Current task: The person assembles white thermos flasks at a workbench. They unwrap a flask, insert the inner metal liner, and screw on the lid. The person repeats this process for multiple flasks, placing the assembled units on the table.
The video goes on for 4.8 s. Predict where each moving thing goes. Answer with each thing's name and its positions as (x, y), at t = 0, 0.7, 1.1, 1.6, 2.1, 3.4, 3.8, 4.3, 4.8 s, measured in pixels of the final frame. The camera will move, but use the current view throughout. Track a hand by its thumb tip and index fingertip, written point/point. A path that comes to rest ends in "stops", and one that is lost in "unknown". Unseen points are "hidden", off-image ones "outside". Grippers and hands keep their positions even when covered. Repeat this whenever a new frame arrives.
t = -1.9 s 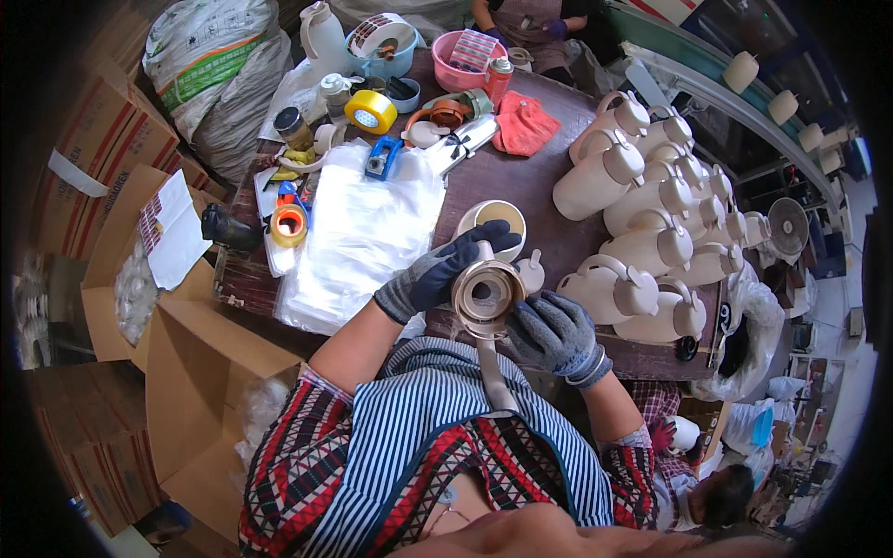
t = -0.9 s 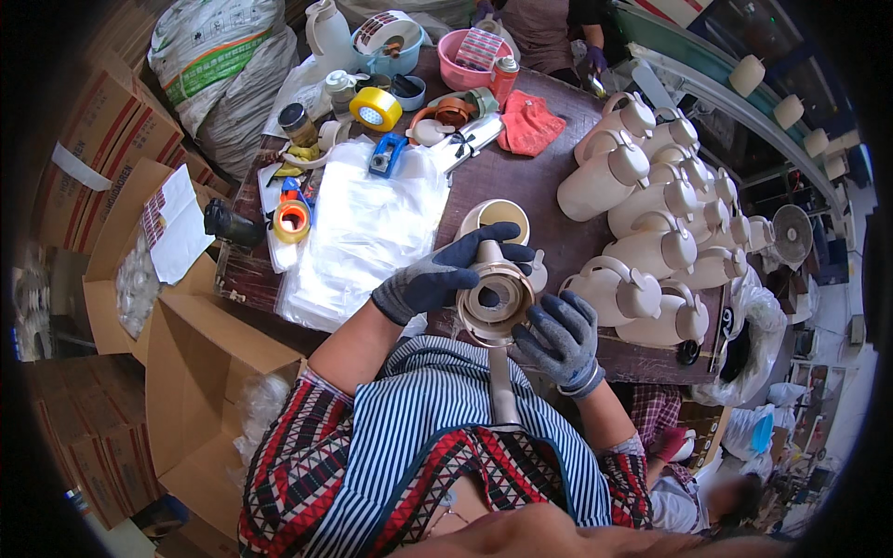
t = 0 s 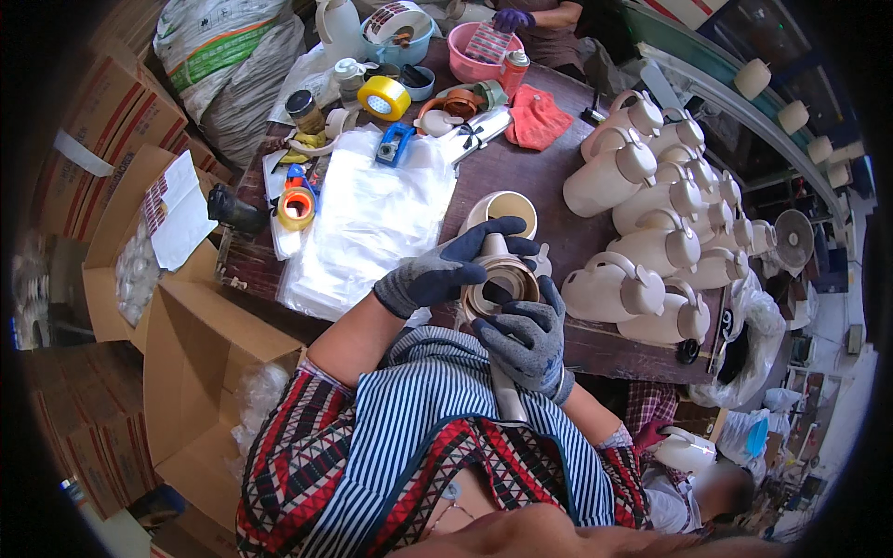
white thermos flask body: (501, 216) (501, 216) (501, 216) (501, 216) (501, 216) (501, 216) (501, 216) (501, 216) (487, 230)
beige flask collar with handle: (500, 287) (496, 290) (497, 293) (497, 292) (501, 300) (498, 292) (520, 281) (527, 281) (533, 216)
left hand: (485, 272)/(524, 228) (474, 276)/(511, 219) (474, 274)/(512, 222) (477, 270)/(513, 225) (482, 273)/(512, 241) (472, 297)/(483, 253) (501, 296)/(502, 234) (515, 310)/(510, 237) (493, 262)/(468, 207)
right hand: (492, 344)/(476, 333) (494, 336)/(517, 311) (516, 329)/(526, 269) (513, 317)/(522, 270) (511, 337)/(536, 280) (498, 314)/(523, 274) (508, 311)/(522, 289) (552, 299)/(539, 278) (543, 253)/(535, 218)

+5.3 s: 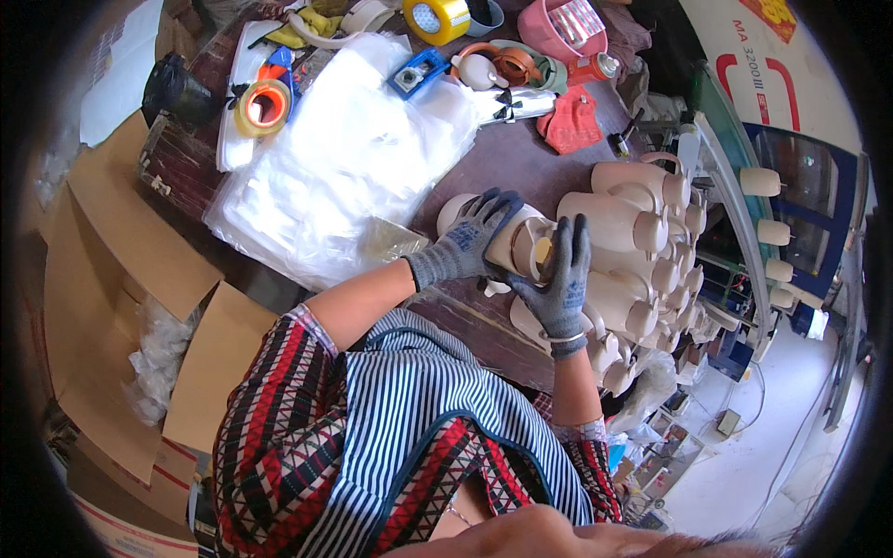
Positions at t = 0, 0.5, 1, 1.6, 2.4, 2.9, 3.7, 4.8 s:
white thermos flask body: (488, 230) (489, 230) (496, 232) (500, 221) (504, 256) (520, 259) (568, 251) (552, 266)
beige flask collar with handle: (536, 248) (539, 251) (537, 252) (530, 258) (521, 267) (528, 253) (513, 255) (483, 192)
left hand: (507, 274)/(515, 201) (516, 277)/(525, 208) (519, 260)/(531, 201) (564, 265)/(568, 243) (563, 265)/(595, 241) (554, 236)/(575, 222) (529, 305)/(527, 164) (507, 122)/(515, 49)
right hand: (512, 273)/(563, 223) (520, 273)/(559, 224) (514, 273)/(553, 225) (493, 274)/(508, 240) (503, 293)/(554, 260) (480, 315)/(519, 294) (529, 328)/(569, 308) (584, 321)/(574, 294)

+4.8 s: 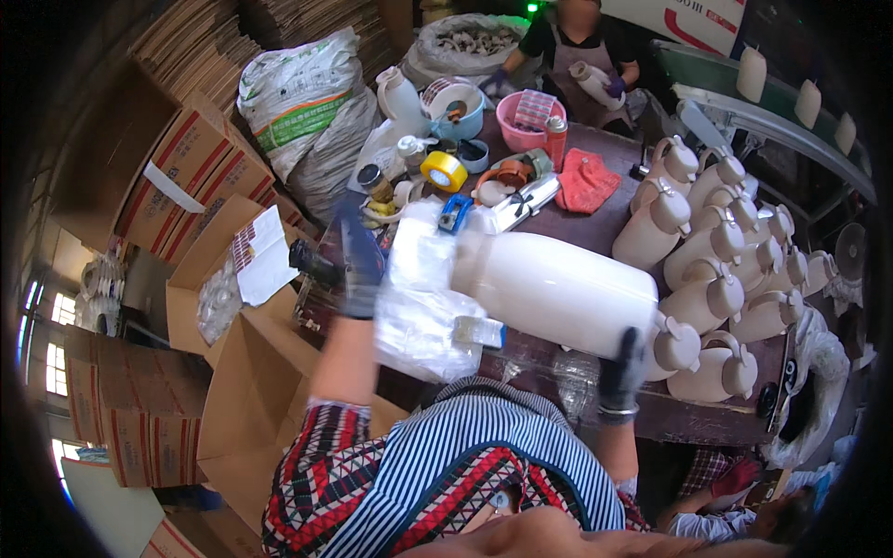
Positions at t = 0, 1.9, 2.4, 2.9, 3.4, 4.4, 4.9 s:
white thermos flask body: (555, 290) (595, 329) (758, 379) (735, 421) (755, 372) (770, 397) (567, 359)
beige flask collar with handle: (465, 261) (620, 261) (730, 490) (756, 433) (772, 374) hidden (581, 365)
beige round flask lid: (579, 333) (579, 333) (579, 333) (579, 333) (579, 333) (577, 328) (604, 348)
left hand: (379, 212)/(390, 180) (577, 365)/(606, 341) (618, 452)/(652, 456) (572, 386)/(588, 395) (571, 396)/(588, 390) (572, 343)/(572, 304) (569, 379)/(623, 333)
right hand: (625, 328)/(619, 312) (581, 381)/(586, 371) (693, 488)/(713, 478) (740, 439)/(738, 437) (760, 380)/(757, 377) (783, 484)/(787, 466) (587, 378)/(584, 368)

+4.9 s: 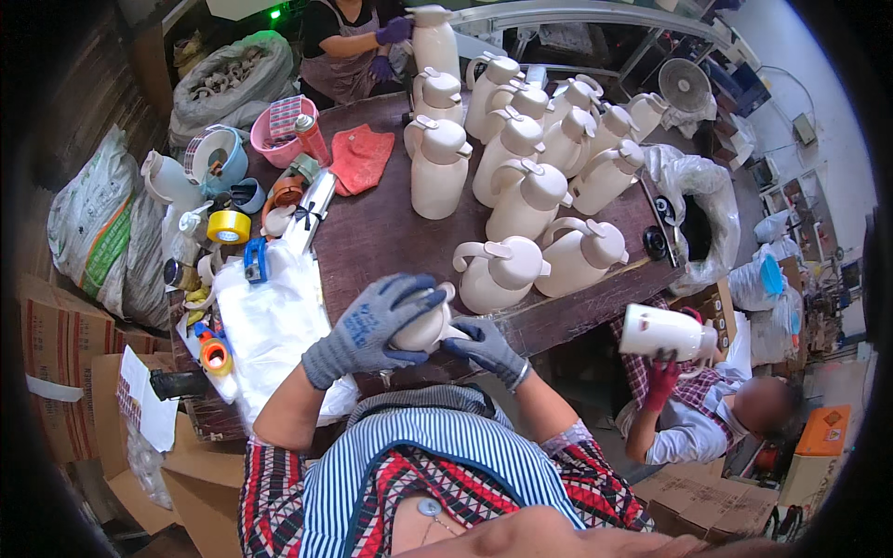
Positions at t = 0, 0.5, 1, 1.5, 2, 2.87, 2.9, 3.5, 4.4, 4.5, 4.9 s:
white thermos flask body: (419, 335) (424, 335) (401, 320) (399, 315) (364, 348) (350, 299) (350, 296) (354, 309) (345, 330) (343, 326) (408, 329)
beige flask collar with handle: (435, 332) (443, 331) (418, 318) (428, 305) (401, 365) (374, 296) (371, 293) (338, 290) (328, 336) (335, 349) (494, 318)
beige round flask lid: (423, 319) (428, 327) (400, 311) (391, 304) (352, 367) (328, 236) (330, 231) (322, 218) hidden hidden hidden
left hand: (422, 358)/(442, 290) (422, 353)/(453, 321) (406, 356)/(385, 318) (457, 383)/(452, 352) (361, 409)/(355, 378) (350, 336)/(340, 319) (351, 332)/(340, 314) (321, 329)/(315, 308) (348, 355)/(343, 329) (353, 376)/(348, 349) (365, 367)/(329, 277)
right hand: (447, 342)/(441, 333) (446, 346)/(457, 316) (402, 340)/(403, 286) (391, 325)/(420, 272) (420, 397)/(369, 369) (410, 307)/(387, 242) (411, 311)/(386, 249) (406, 309)/(369, 268) (354, 348)/(316, 294) (368, 363)/(336, 314) (493, 356)/(491, 296)

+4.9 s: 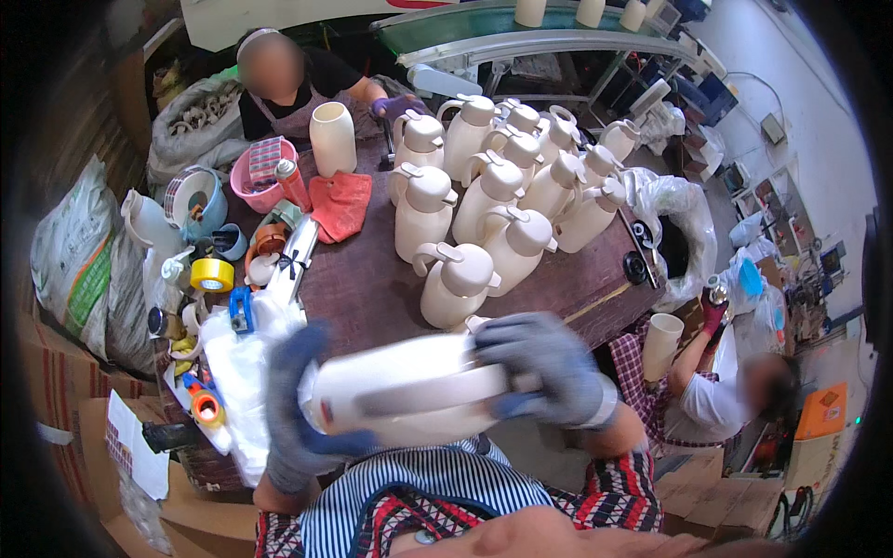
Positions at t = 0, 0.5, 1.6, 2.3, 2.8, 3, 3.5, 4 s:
white thermos flask body: (412, 391) (585, 280) (570, 271) stops
beige flask collar with handle: (495, 374) (619, 269) hidden hidden hidden hidden hidden (592, 253)
white lidded thermos flask: (486, 202) (486, 202) (466, 160) (476, 153) (469, 144) (469, 91) (228, 97) (228, 97)
left hand: (377, 435)/(330, 349) (382, 356)/(373, 335) (362, 331)/(341, 310) (365, 329)/(344, 310) (368, 324)/(347, 307) (363, 324)/(342, 307) (369, 322)/(349, 303) (389, 233)/(373, 194)
right hand: (501, 415)/(493, 357) (616, 244)/(630, 245) (486, 141)/(498, 105) (474, 107)/(503, 86) (468, 92)/(503, 77) (449, 27)/(477, 1) (460, 263)/(453, 221) (488, 392)/(489, 368)

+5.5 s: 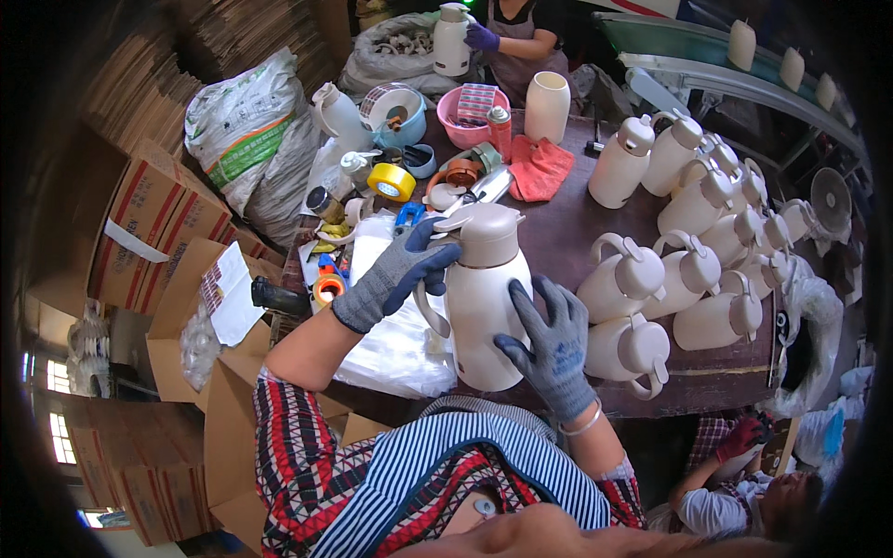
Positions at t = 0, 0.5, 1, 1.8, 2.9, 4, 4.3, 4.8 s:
white thermos flask body: (488, 314) (491, 341) (517, 309) (508, 351) (497, 326) (493, 340) (524, 298) (530, 247)
beige flask top with lid and handle: (487, 233) (489, 259) (480, 237) (427, 331) (394, 300) (445, 399) (418, 405) (411, 391)
left hand: (455, 247)/(454, 234) (456, 255)/(461, 260) (430, 273)/(444, 255) (453, 352)/(455, 323) (420, 338)/(424, 297) (446, 395)/(453, 385) (414, 416)/(418, 405) (401, 397)/(408, 390)
right hand: (497, 340)/(518, 286) (503, 326)/(518, 288) (572, 352)/(544, 335) (574, 343)/(550, 340) (575, 314)/(545, 307) (512, 276)/(522, 287) (564, 246)/(566, 260) (511, 266)/(520, 260)

